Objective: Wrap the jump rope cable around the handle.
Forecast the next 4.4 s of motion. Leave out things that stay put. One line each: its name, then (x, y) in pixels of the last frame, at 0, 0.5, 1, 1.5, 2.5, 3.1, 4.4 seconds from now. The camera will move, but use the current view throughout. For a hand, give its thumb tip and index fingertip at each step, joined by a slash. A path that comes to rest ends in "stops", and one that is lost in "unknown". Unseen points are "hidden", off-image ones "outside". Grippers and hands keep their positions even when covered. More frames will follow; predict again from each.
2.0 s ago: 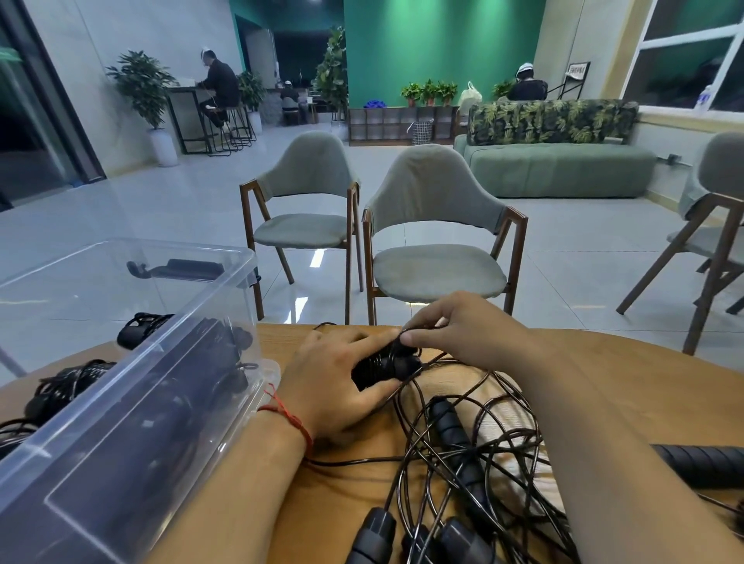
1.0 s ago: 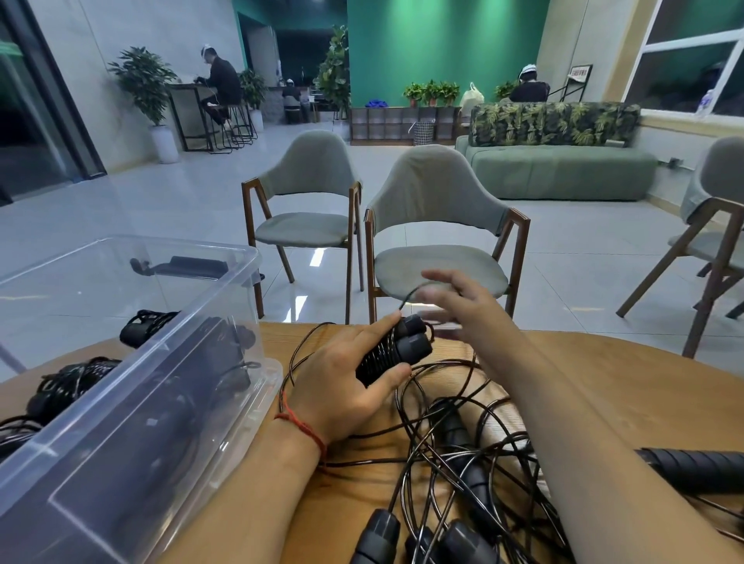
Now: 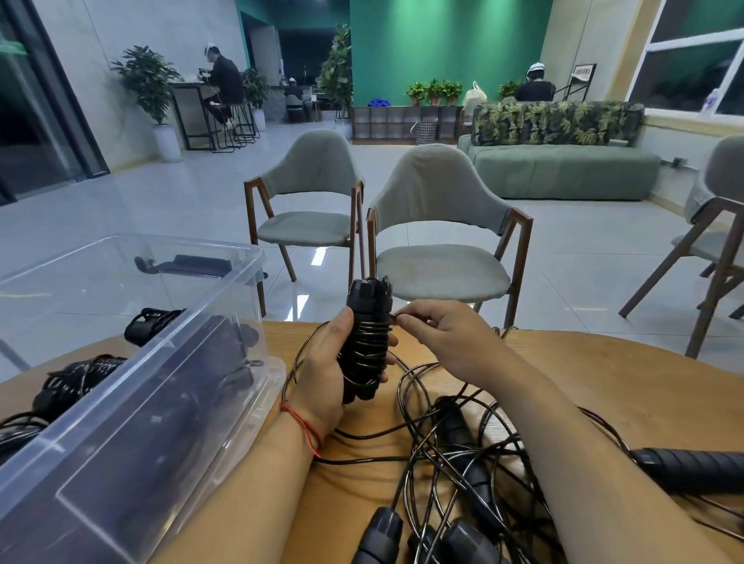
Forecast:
black jump rope with foam handles: (366, 338) (342, 331) (343, 328) (346, 331) (351, 309) (365, 297) outside
left hand: (350, 309)/(386, 315) (327, 302)/(351, 308) (319, 300)/(351, 300) (326, 301)/(354, 304) (364, 320)/(351, 302) (362, 283)/(361, 273) (21, 393)/(68, 377)
right hand: (405, 317)/(392, 319) (403, 306)/(398, 333) (429, 282)/(425, 308) (428, 291)/(418, 290) (357, 342)/(366, 289) (373, 302)/(381, 263) (28, 310)/(95, 260)

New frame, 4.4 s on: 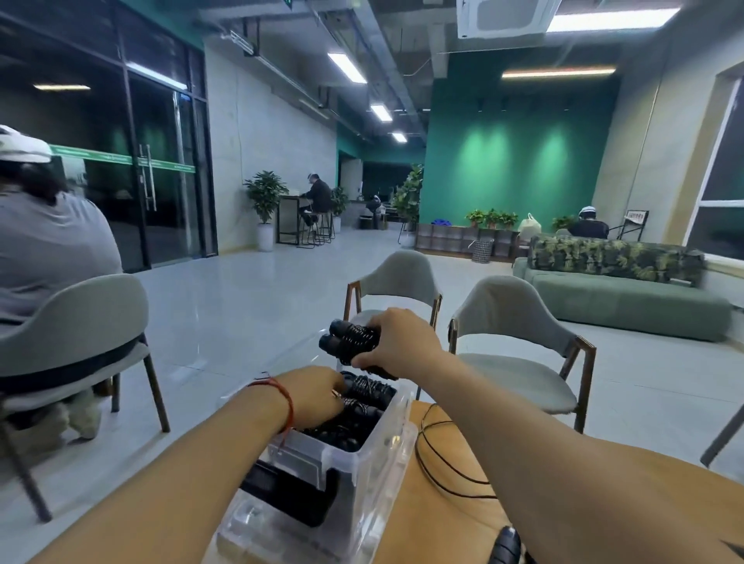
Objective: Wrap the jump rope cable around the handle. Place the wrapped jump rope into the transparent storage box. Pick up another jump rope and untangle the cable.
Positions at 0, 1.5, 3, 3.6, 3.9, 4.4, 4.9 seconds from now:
black jump rope with foam handles: (358, 344) (362, 390) (348, 385) stops
left hand: (339, 401)/(344, 399) (336, 394)/(340, 402) (570, 523)/(548, 498) outside outside/(550, 562) (628, 452)/(587, 374) outside/(728, 435)
right hand: (350, 362)/(369, 342) (359, 386)/(370, 369) (705, 535)/(669, 512) outside/(614, 552) outside (674, 373)/(662, 383) outside/(718, 259)

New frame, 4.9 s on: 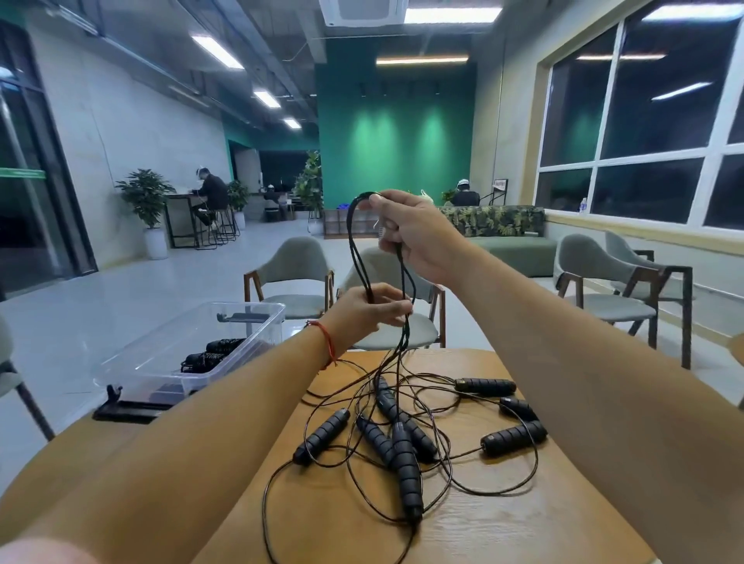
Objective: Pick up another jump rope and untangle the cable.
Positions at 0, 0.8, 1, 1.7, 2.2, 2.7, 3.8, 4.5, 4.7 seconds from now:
black jump rope with foam handles: (400, 458) (377, 475) (375, 491) (371, 492) (379, 481) (356, 398) (368, 364) (365, 360) (361, 360)
left hand: (409, 305)/(408, 305) (335, 198)/(345, 210) (352, 217)/(354, 229) (341, 203)/(346, 221) (366, 368)/(374, 405) (349, 305)/(352, 325) (340, 293)/(352, 301) (359, 344)/(362, 343) (348, 338)/(356, 338)
right hand: (373, 202)/(362, 210) (355, 274)/(346, 290) (362, 242)/(352, 259) (335, 251)/(328, 278) (376, 181)/(368, 202) (367, 203)/(359, 216) (348, 333)/(344, 335) (369, 337)/(363, 331) (364, 338)/(359, 333)

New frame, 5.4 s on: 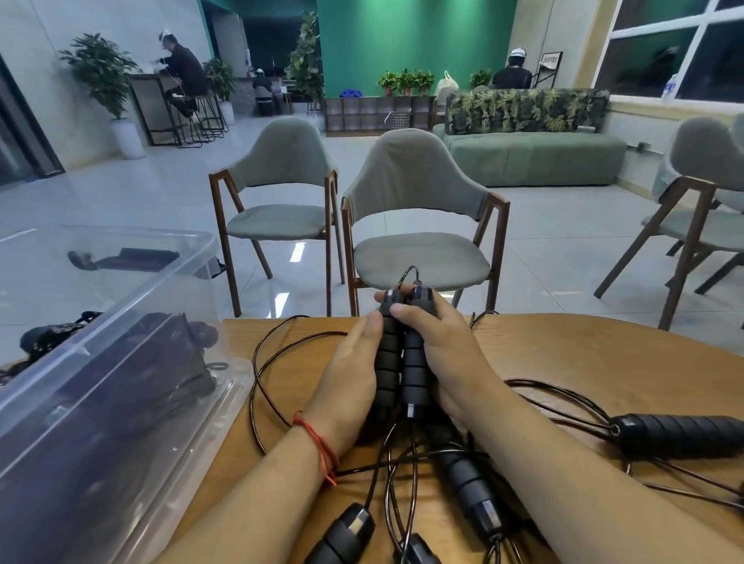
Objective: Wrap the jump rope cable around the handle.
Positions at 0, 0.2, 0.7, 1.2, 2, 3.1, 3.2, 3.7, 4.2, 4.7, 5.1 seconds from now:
black jump rope with foam handles: (402, 358) (426, 336) (441, 317) (439, 319) (409, 320) (329, 327) (325, 327) (299, 317) (369, 328) (432, 372) (433, 362)
left hand: (377, 312)/(405, 309) (380, 314)/(409, 367) (428, 350)/(429, 391) (392, 320)/(413, 345) (445, 372)/(411, 297) (359, 329)/(369, 304) (356, 325)/(361, 306) (332, 302)/(310, 298) (350, 290)/(361, 287) (410, 362)/(437, 353) (405, 362)/(419, 303)
right hand: (399, 307)/(393, 292) (440, 291)/(434, 282) (458, 279)/(458, 267) (454, 277)/(455, 266) (391, 299)/(407, 266) (369, 328)/(377, 361) (367, 336)/(381, 369) (419, 324)/(452, 330) (390, 303)/(420, 307) (383, 328)/(420, 322) (417, 309)/(433, 318)

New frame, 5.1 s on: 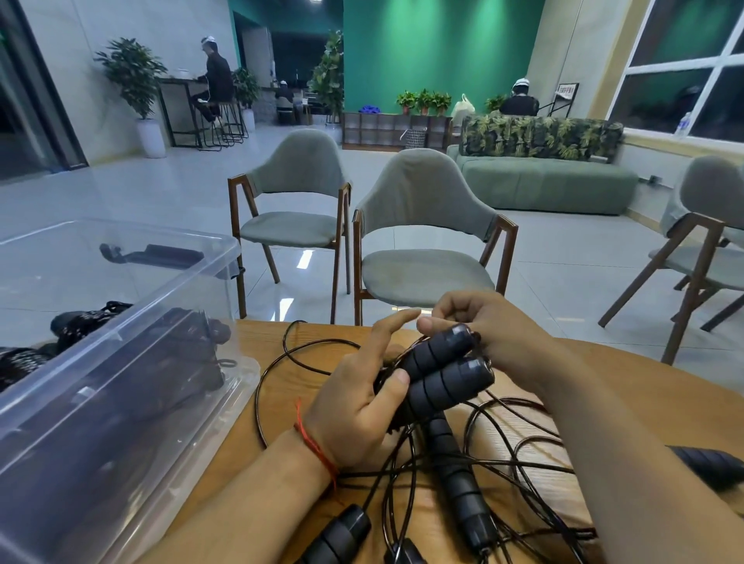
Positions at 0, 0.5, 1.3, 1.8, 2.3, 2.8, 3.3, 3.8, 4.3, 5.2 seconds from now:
black jump rope with foam handles: (432, 374) (370, 337) (349, 331) (404, 368) (431, 391) (431, 376) (357, 328) (341, 318) (309, 310) (397, 342)
left hand: (405, 372)/(422, 316) (343, 332)/(372, 328) (324, 309)/(336, 320) (378, 330)/(402, 355) (450, 423)/(418, 312) (441, 412)/(430, 338) (351, 314)/(367, 316) (322, 299)/(359, 309) (323, 299)/(317, 304) (419, 354)/(395, 318)
right hand: (421, 322)/(435, 332) (378, 340)/(379, 356) (385, 370)/(406, 383) (387, 343)/(398, 339) (393, 359)/(411, 347) (428, 357)/(421, 359) (385, 343)/(382, 347) (399, 331)/(412, 349) (418, 333)/(434, 345) (403, 301)/(411, 310)

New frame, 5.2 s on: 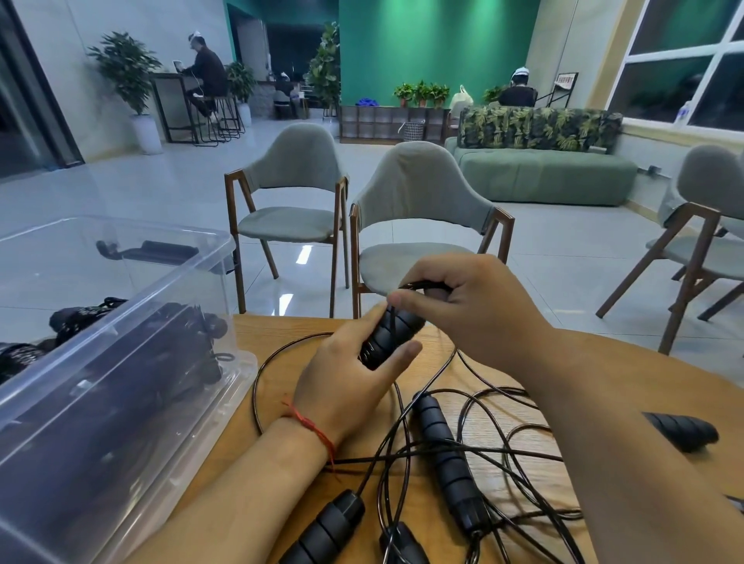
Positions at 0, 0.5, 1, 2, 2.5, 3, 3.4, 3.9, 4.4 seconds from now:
black jump rope with foam handles: (392, 333) (428, 364) (381, 327) (340, 309) (336, 300) (388, 335) (422, 363) (393, 332) (353, 316)
left hand: (413, 345)/(391, 309) (405, 354)/(425, 328) (352, 319)/(376, 331) (306, 298)/(344, 309) (316, 299)/(320, 294) (403, 339)/(385, 312) (418, 364)/(399, 297) (363, 321)/(371, 294) (324, 298)/(357, 314)
right hand: (397, 293)/(405, 301) (417, 295)/(434, 302) (400, 323)/(397, 345) (384, 319)/(388, 329) (378, 334)/(412, 352) (386, 299)/(395, 314) (404, 311)/(424, 316) (411, 324)/(412, 333) (392, 321)/(381, 342)

